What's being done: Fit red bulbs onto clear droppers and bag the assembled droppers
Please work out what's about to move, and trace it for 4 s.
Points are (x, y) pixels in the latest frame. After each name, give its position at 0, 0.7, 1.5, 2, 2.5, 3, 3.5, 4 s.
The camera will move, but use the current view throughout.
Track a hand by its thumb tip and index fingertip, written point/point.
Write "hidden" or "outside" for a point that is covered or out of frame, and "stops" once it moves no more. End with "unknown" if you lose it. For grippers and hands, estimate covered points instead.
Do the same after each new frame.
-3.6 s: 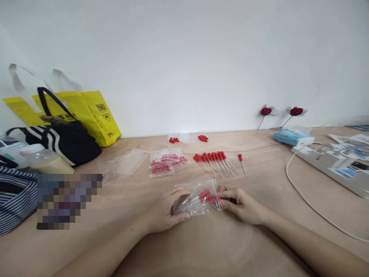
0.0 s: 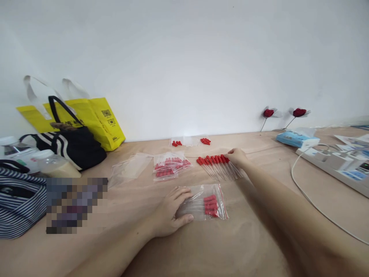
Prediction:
clear zip bag of droppers: (203, 203) (202, 203) (202, 202) (202, 201) (201, 201) (204, 195) (198, 201) (180, 158)
clear dropper with red bulb: (232, 163) (241, 169) (210, 192) (201, 194) (203, 193) (208, 188) hidden hidden
left hand: (192, 218)/(195, 197) (192, 217)/(195, 197) (191, 216)/(193, 191) (192, 217)/(192, 191) (188, 209)/(190, 189) (188, 197)/(184, 202) (195, 199)/(194, 196) (183, 151)/(182, 152)
right hand: (224, 156)/(226, 157) (245, 154)/(243, 155) (219, 186)/(223, 187) (209, 191)/(212, 194) (214, 184)/(215, 189) (217, 182)/(222, 188) (214, 189)/(217, 197) (216, 184)/(220, 189)

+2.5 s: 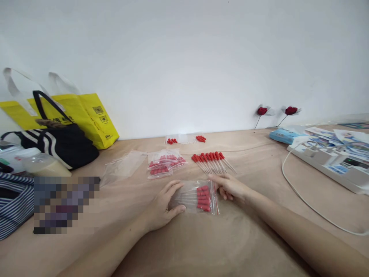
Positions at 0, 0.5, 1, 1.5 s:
clear zip bag of droppers: (195, 198) (198, 192) (192, 198) (175, 156)
left hand: (183, 206)/(184, 186) (182, 194)/(178, 200) (189, 196)/(188, 193) (178, 149)/(177, 150)
right hand: (208, 181)/(210, 186) (211, 179)/(216, 184) (207, 186)/(211, 194) (210, 181)/(213, 186)

